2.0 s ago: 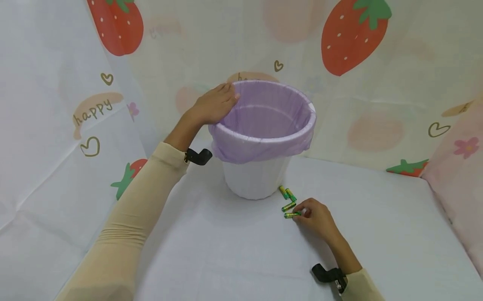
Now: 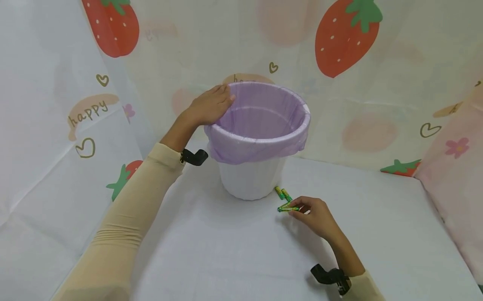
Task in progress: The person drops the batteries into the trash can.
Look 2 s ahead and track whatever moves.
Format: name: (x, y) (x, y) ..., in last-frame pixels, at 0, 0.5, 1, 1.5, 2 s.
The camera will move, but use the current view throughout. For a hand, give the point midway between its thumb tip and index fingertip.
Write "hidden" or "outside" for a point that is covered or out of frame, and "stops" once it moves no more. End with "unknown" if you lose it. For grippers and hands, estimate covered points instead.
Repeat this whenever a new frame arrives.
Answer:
green and yellow battery: (289, 209) (291, 204) (295, 199) (300, 187) hidden
right hand: (283, 207) (284, 201) (287, 197) (292, 186) unknown

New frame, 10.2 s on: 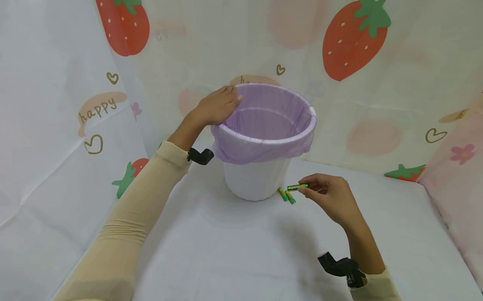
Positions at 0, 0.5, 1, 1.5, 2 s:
green and yellow battery: (297, 186) (301, 174) (300, 153) (292, 129) hidden
right hand: (292, 185) (297, 172) (295, 151) (286, 128) unknown

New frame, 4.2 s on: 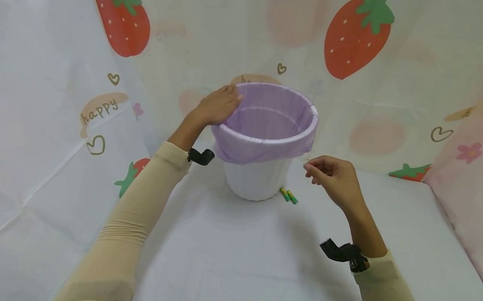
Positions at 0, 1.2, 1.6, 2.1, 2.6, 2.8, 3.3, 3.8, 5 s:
green and yellow battery: (292, 196) (292, 196) (292, 196) (292, 197) (295, 199) (297, 202) (297, 203) (302, 198) (307, 189)
right hand: (298, 166) (292, 191) (291, 195) (289, 197) (292, 200) (293, 202) (294, 202) (298, 196) (302, 187)

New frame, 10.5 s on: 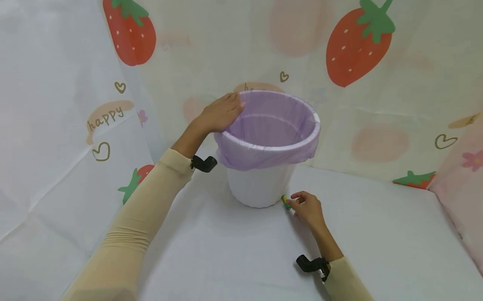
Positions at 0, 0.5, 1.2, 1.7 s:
right hand: (283, 196) (282, 201) (288, 206) unknown

